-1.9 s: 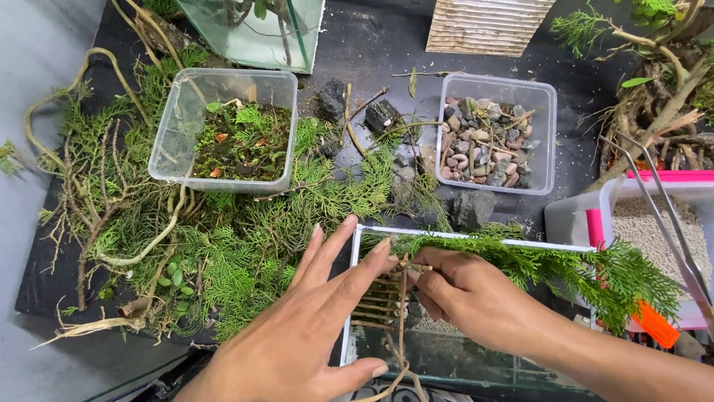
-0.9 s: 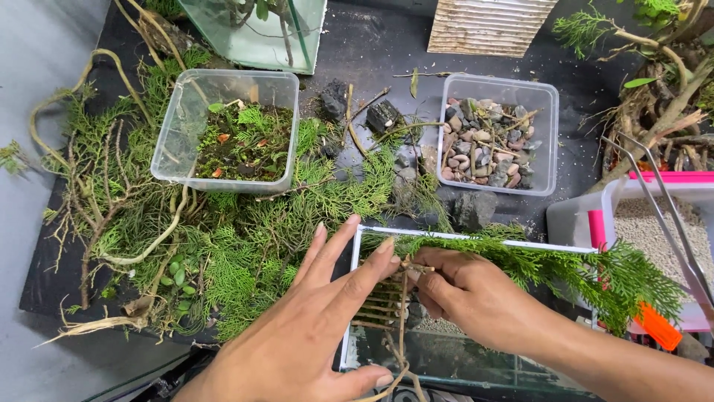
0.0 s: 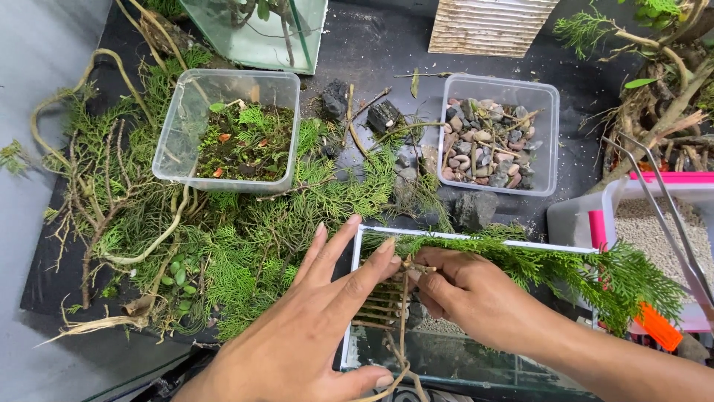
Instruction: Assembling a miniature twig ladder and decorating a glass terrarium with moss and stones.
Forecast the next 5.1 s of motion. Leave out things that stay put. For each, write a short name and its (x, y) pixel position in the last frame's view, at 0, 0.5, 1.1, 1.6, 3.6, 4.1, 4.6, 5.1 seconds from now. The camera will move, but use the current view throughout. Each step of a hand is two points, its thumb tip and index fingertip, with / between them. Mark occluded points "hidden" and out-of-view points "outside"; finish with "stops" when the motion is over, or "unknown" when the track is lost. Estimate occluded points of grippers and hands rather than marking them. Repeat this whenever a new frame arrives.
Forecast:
right hand: (412, 268)/(433, 310) (409, 269)/(433, 310) (414, 272)/(419, 297) (448, 280)/(429, 290) (484, 312)/(478, 287) (488, 322)/(483, 293) (672, 200)/(668, 184) (532, 142)/(517, 151)

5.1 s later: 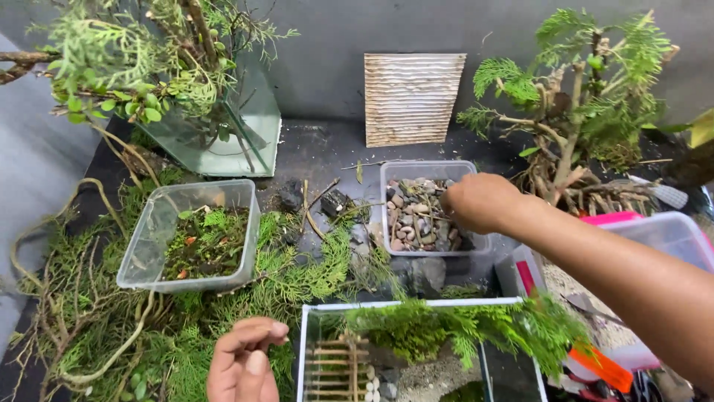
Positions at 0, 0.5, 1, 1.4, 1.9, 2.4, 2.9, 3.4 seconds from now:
left hand: (260, 357)/(266, 332) (261, 349)/(265, 330) (242, 380)/(246, 353) outside/(222, 368) unknown
right hand: (463, 207)/(455, 216) (456, 204)/(469, 214) (466, 197)/(480, 199) (481, 167)/(476, 166) (655, 43)/(601, 82) outside/(656, 84) outside/(602, 149) (587, 380)/(480, 350)

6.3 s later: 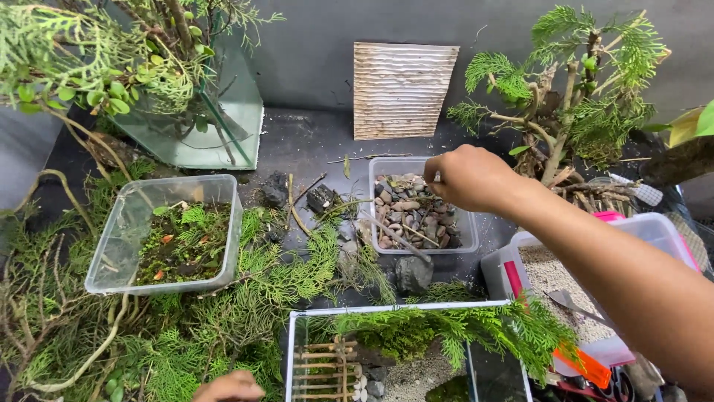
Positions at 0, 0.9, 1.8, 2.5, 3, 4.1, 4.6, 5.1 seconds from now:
curved greenish-brown twig: hidden (451, 181) (444, 175) (445, 178) (420, 177) (420, 177) (412, 192) (436, 192)
short straight brown twig: hidden hidden hidden (431, 161) (414, 156) (451, 132) (445, 145) (439, 187)
right hand: (436, 184)/(431, 185) (448, 180)/(444, 179) (440, 179)/(437, 180) (442, 178)/(437, 168) (428, 177)/(412, 157) (456, 150)/(452, 154) (446, 155)/(442, 163) (446, 151)/(441, 161)

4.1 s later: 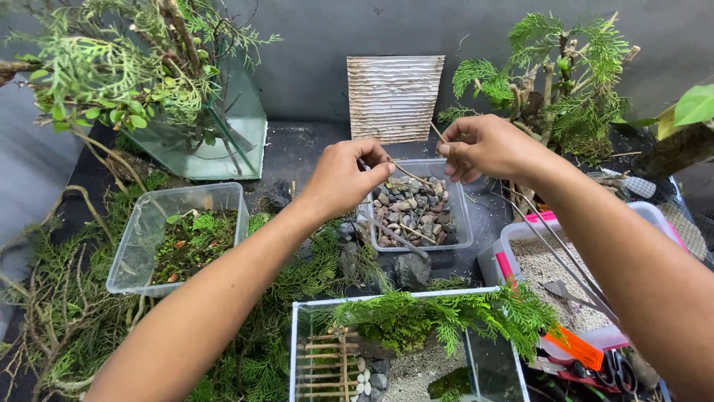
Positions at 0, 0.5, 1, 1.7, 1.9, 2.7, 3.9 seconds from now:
curved greenish-brown twig: (411, 175) (403, 188) (425, 187) (344, 274) (335, 312) (325, 342) (316, 341)
short straight brown twig: (438, 133) (432, 144) (425, 181) (408, 264) (401, 301) (366, 330) (388, 333)
left hand: (389, 167)/(388, 170) (384, 184)/(382, 183) (414, 187)/(415, 185) (309, 278)/(309, 277) (292, 328)/(297, 319) (285, 361)/(288, 350) (287, 354)/(285, 339)
right hand: (443, 149)/(441, 153) (433, 153)/(430, 161) (430, 148)/(427, 158) (387, 300)/(384, 290) (377, 337)/(378, 330) (358, 357)/(359, 339) (390, 352)/(390, 348)

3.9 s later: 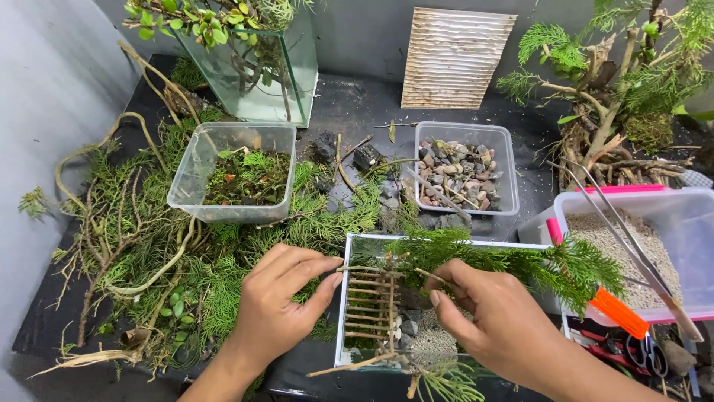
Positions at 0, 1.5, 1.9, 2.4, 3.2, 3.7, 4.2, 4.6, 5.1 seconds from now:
short straight brown twig: (433, 277) (375, 283) (374, 283) (371, 282) (367, 288) stops
left hand: (341, 277)/(340, 263) (342, 289)/(338, 276) (343, 291)/(337, 276) (341, 291)/(337, 276) (335, 298)/(330, 278) (307, 314)/(306, 292) (308, 279)/(306, 264) (323, 240)/(323, 225) (318, 241)/(319, 228)
right hand: (433, 294)/(431, 293) (407, 299)/(410, 284) (407, 299)/(414, 288) (409, 300)/(416, 285) (422, 307)/(430, 279) (547, 259)/(554, 246) (497, 168)/(490, 162) (466, 193)/(470, 184) (479, 161)/(485, 167)

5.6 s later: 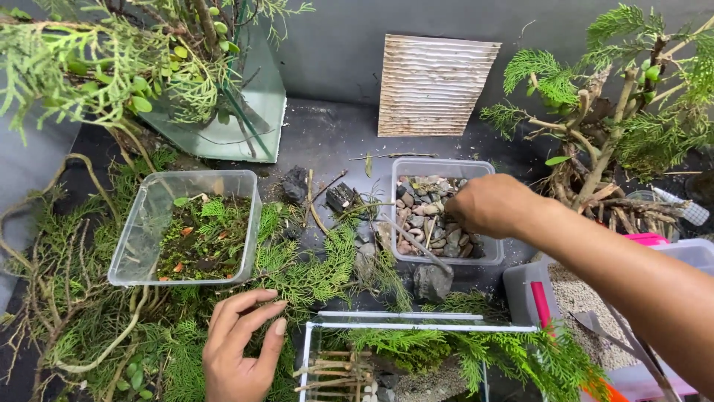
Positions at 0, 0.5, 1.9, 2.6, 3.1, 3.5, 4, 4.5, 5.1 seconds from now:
thin pale twig: hidden (458, 221) (364, 324) (386, 232) (395, 230) (400, 224) (411, 244) (405, 255) (385, 310)
left hand: (281, 321)/(282, 304) (246, 317)/(247, 297) (351, 327)/(351, 310) (357, 236)/(360, 235) (387, 229)/(391, 229) (390, 228)/(398, 230) (380, 245)/(386, 241) (378, 256)/(383, 252) (349, 324)/(350, 319)
right hand: (467, 209)/(472, 219) (479, 216)/(488, 217) (380, 337)/(386, 328) (473, 187)/(486, 189) (411, 235)/(414, 231) (416, 229)/(423, 233) (481, 184)/(489, 187) (438, 258)/(425, 253) (422, 327)/(417, 306)

